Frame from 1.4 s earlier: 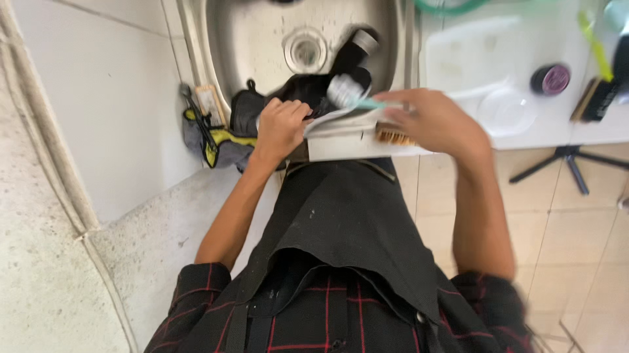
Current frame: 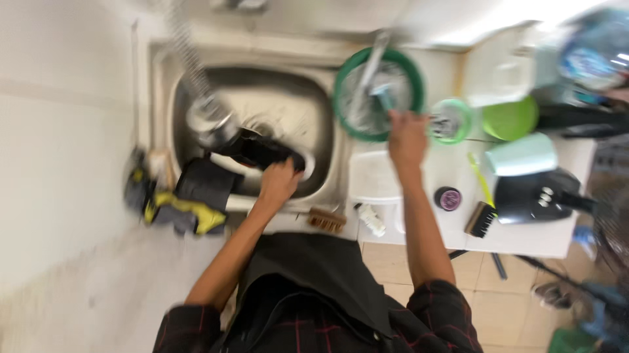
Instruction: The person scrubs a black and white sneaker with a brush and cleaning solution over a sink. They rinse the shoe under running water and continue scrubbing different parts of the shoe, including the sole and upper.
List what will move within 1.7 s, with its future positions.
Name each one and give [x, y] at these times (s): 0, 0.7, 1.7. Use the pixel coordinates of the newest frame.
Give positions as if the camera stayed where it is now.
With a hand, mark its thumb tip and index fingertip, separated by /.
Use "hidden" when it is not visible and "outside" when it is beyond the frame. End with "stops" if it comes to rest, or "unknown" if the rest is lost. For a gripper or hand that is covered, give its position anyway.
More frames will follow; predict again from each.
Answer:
black and white sneaker: [267, 153] [244, 158] [252, 161]
teal-handled scrub brush: [386, 100] [237, 162] [246, 168]
left hand: [301, 181]/[293, 165] [236, 164]/[231, 135] [237, 181]/[242, 140]
right hand: [389, 112]/[407, 110] [234, 163]/[244, 168] [247, 173]/[258, 181]

